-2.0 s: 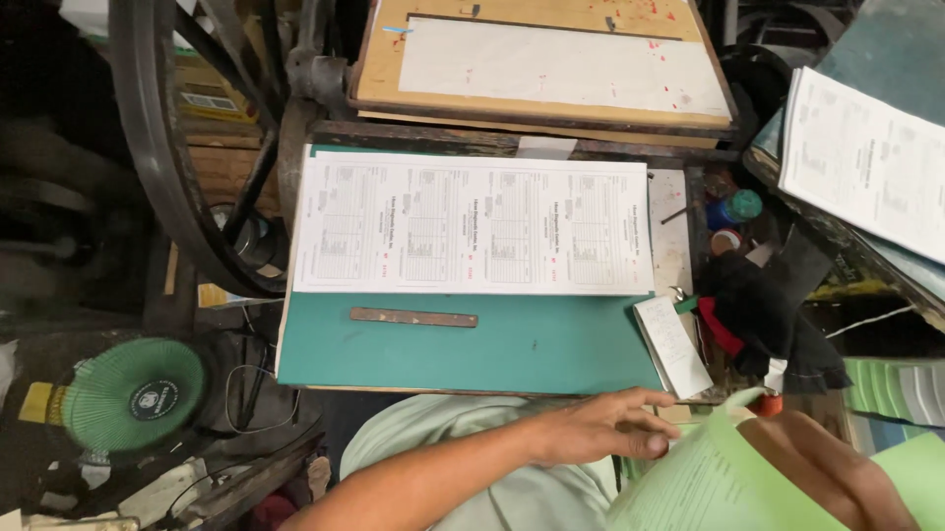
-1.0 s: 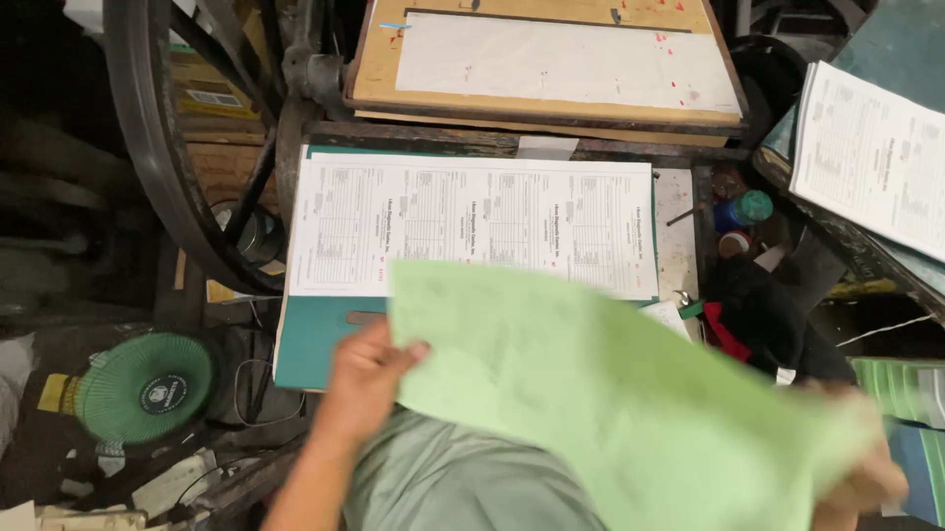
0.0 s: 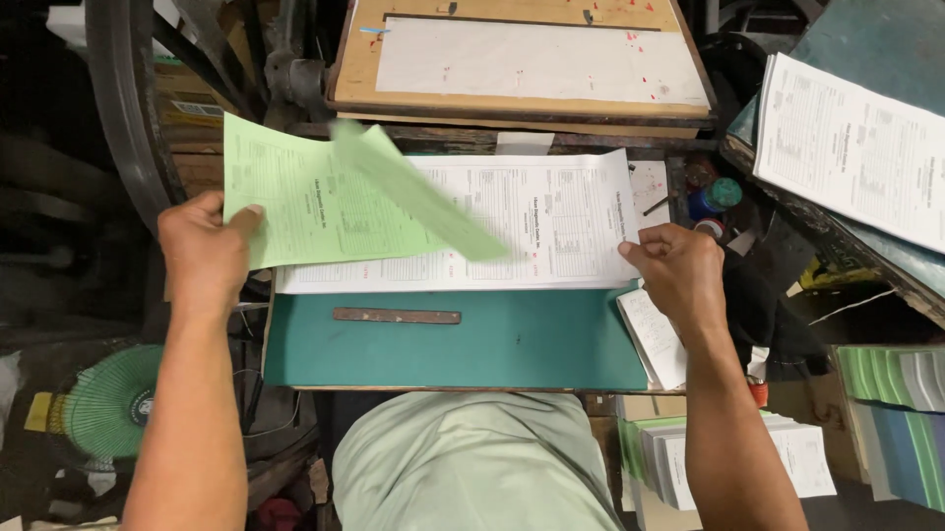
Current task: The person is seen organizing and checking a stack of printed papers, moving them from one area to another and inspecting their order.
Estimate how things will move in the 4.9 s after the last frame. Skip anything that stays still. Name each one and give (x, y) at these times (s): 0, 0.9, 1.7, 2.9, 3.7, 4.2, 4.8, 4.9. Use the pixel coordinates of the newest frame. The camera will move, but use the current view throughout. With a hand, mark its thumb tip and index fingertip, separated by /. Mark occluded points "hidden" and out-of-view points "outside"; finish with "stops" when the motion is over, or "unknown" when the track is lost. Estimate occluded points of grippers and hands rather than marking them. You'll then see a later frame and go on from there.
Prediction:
green printed form sheet: (376, 199) (418, 194) (425, 188) (427, 189) (434, 195) stops
white printed form sheet: (480, 218) (488, 261) (480, 258) (460, 265) stops
left hand: (260, 208)/(258, 198) (267, 204)/(267, 193) (270, 211)/(272, 199) (278, 207)/(281, 200) stops
right hand: (623, 247)/(642, 236) (632, 179)/(626, 194) (667, 188)/(652, 199) (653, 252)/(649, 249) (642, 260)/(641, 253) stops

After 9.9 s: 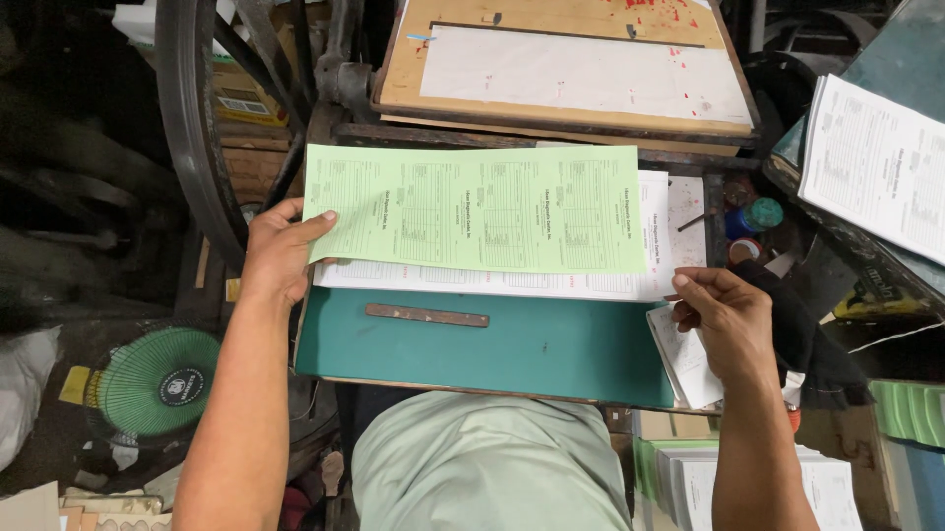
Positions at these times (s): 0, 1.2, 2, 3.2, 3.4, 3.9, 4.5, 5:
green printed form sheet: (474, 208) (499, 211) (490, 201) stops
white printed form sheet: (495, 283) (532, 263) (515, 237) stops
left hand: (332, 211)/(332, 207) (482, 297)/(467, 237) (460, 250)/(467, 242) stops
right hand: (679, 279)/(677, 275) (718, 232)/(710, 210) (681, 283)/(694, 271) (709, 253)/(706, 239) (722, 232)/(710, 223) (727, 230)/(718, 223) stops

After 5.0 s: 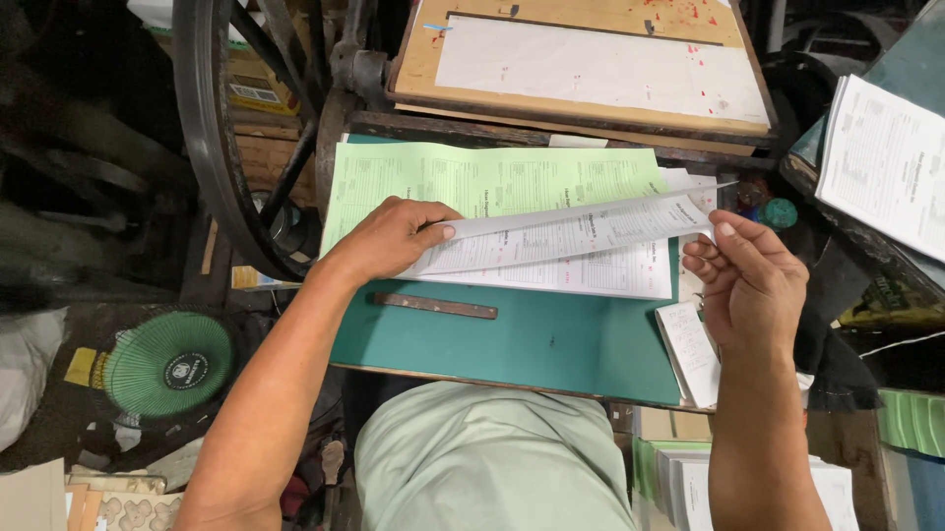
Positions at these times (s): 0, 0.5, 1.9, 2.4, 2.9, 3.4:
green printed form sheet: (492, 181) (491, 179) (492, 182) (493, 181) (499, 187) (489, 203)
white printed form sheet: (517, 220) (513, 215) (511, 219) (516, 221) (521, 235) (507, 273)
left hand: (452, 233)/(460, 222) (451, 229)/(460, 222) (451, 230)/(460, 222) (454, 235)/(461, 224) (453, 240)/(457, 222) (450, 279)/(458, 223)
right hand: (729, 226)/(720, 219) (726, 228)/(717, 221) (679, 271)/(694, 255) (725, 220)/(720, 211) (714, 238)/(702, 238) (696, 258)/(697, 250)

